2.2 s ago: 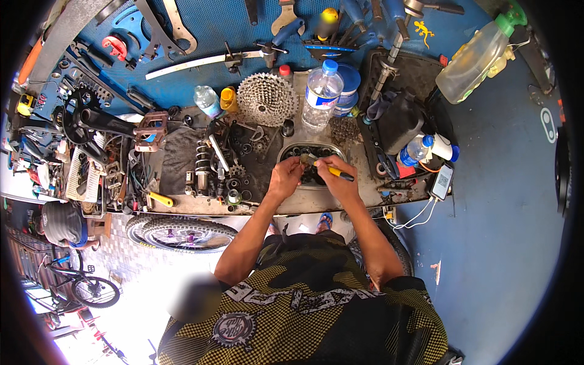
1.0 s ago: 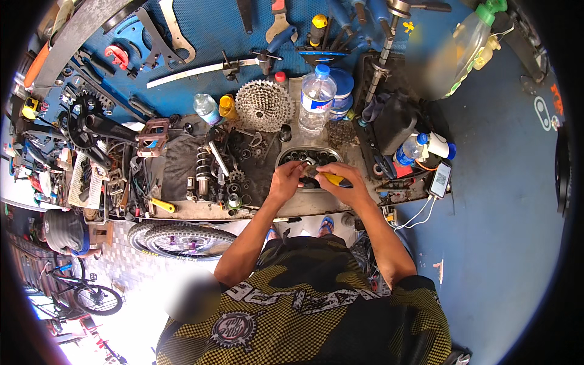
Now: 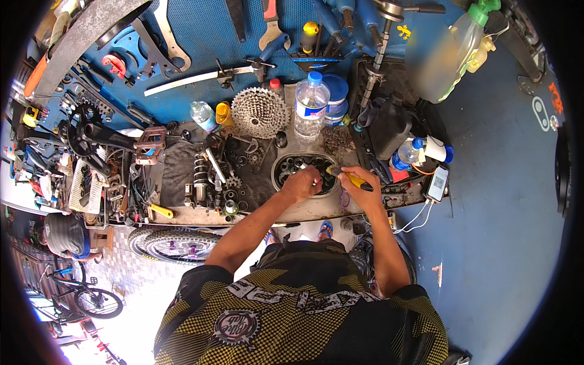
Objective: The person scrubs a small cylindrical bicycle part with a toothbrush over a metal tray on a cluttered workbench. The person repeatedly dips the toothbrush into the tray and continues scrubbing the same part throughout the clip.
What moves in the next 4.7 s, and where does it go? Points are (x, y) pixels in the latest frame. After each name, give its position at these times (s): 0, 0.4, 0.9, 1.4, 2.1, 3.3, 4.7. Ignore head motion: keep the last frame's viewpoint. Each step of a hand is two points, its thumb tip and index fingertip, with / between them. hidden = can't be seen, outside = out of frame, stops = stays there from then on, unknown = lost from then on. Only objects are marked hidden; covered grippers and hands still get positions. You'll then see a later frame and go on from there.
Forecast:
yellow-handled cleaning brush: (352, 178) (350, 183) (348, 182) (353, 191) (349, 185) (359, 182) (321, 182)
small round metal bearing: (316, 182) (312, 179) (296, 173) hidden hidden (174, 158) (174, 158)
left hand: (319, 183)/(315, 183) (315, 176)/(315, 179) (307, 174)/(306, 170) (307, 173)/(304, 168) (189, 171)/(189, 167) (326, 179)/(327, 175) (293, 174)/(293, 166)
right hand: (341, 177)/(343, 171) (339, 181)/(342, 175) (337, 179)/(339, 174) (342, 187)/(344, 182) (341, 182)/(342, 178) (348, 178)/(352, 172) (310, 178)/(313, 174)

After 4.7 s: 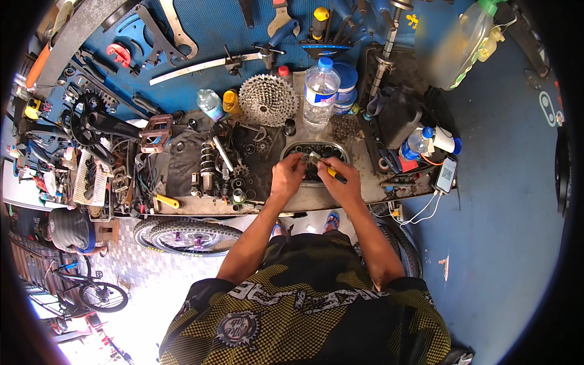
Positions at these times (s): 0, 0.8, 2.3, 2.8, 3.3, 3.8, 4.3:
yellow-handled cleaning brush: (330, 170) (342, 179) (340, 177) (339, 171) (334, 172) (343, 170) (349, 170)
left hand: (302, 161)/(302, 153) (302, 164)/(304, 156) (308, 167)/(311, 160) (309, 169)/(310, 162) (310, 167)/(309, 160) (312, 165)/(314, 156) (312, 165)/(313, 155)
right hand: (319, 165)/(323, 161) (333, 174)/(338, 171) (334, 174)/(339, 170) (326, 168)/(329, 164) (324, 169)/(329, 167) (332, 168)/(335, 164) (336, 168)/(340, 165)

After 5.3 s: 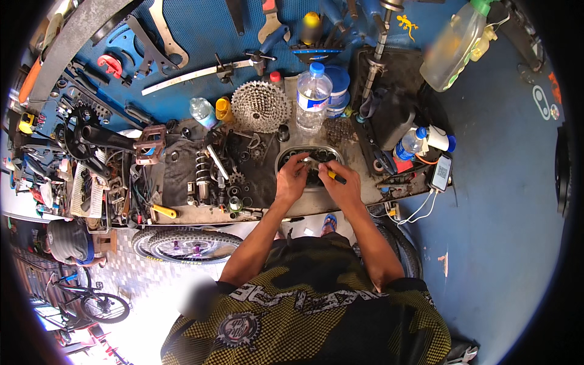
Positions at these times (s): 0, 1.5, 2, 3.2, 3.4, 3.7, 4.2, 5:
yellow-handled cleaning brush: (329, 172) (330, 172) (340, 176) (332, 182) (331, 183) (340, 181) (336, 173) (334, 178)
right hand: (320, 168)/(326, 170) (319, 168)/(324, 170) (325, 176)/(327, 171) (322, 181)/(324, 173) (323, 181)/(323, 173) (333, 180)/(336, 174) (323, 170)/(325, 167) (323, 174)/(323, 174)

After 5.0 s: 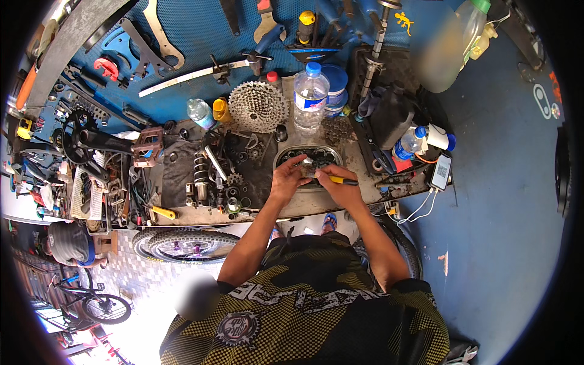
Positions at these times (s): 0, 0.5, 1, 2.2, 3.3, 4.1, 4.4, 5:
right hand: (322, 174)/(322, 174) (318, 180)/(321, 174) (329, 178)/(331, 173) (326, 165)/(327, 169) (321, 178)/(324, 168) (331, 176)/(335, 169) (318, 167)/(320, 167) (323, 162)/(328, 170)

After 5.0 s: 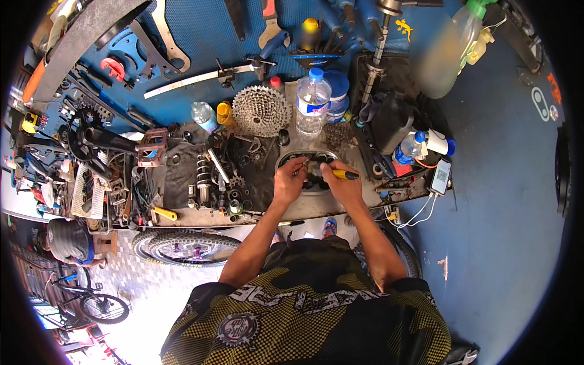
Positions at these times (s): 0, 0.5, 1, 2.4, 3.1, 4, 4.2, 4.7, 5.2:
yellow-handled cleaning brush: (336, 172) (341, 177) (332, 175) (345, 170) (331, 177) (333, 179) (333, 186) (331, 175) (333, 171)
right hand: (323, 166)/(327, 174) (326, 175)/(327, 170) (319, 174)/(320, 171) (332, 165)/(334, 173) (318, 177)/(319, 172) (323, 184)/(324, 175) (325, 187)/(327, 180) (318, 172)/(319, 166) (319, 167)/(322, 168)

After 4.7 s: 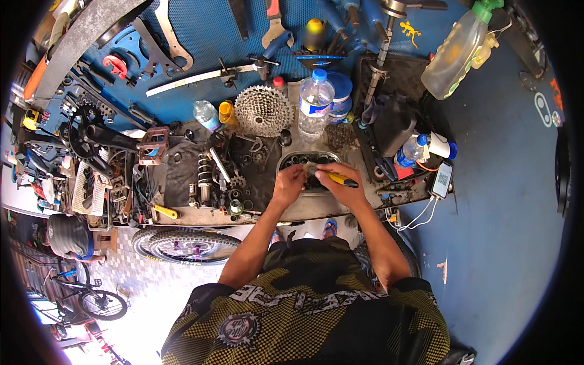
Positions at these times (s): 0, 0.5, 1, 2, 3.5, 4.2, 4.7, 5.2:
yellow-handled cleaning brush: (333, 176) (335, 173) (337, 175) (337, 179) (353, 175) (360, 182) (354, 183) (353, 182)
small round metal bearing: (305, 172) (304, 167) (305, 168) (308, 173) (308, 167) (314, 168) (308, 179) (312, 153)
left hand: (304, 173)/(306, 165) (304, 169)/(305, 161) (304, 169)/(306, 162) (305, 172)/(310, 164) (304, 170)/(306, 166) (322, 169)/(316, 172) (310, 173)/(310, 172) (315, 160)/(311, 158)
right hand: (320, 173)/(321, 167) (321, 168)/(324, 169) (323, 177)/(326, 175) (328, 184)/(328, 174) (339, 171)/(342, 177) (349, 177)/(352, 178) (343, 178)/(347, 179) (342, 178)/(346, 179)

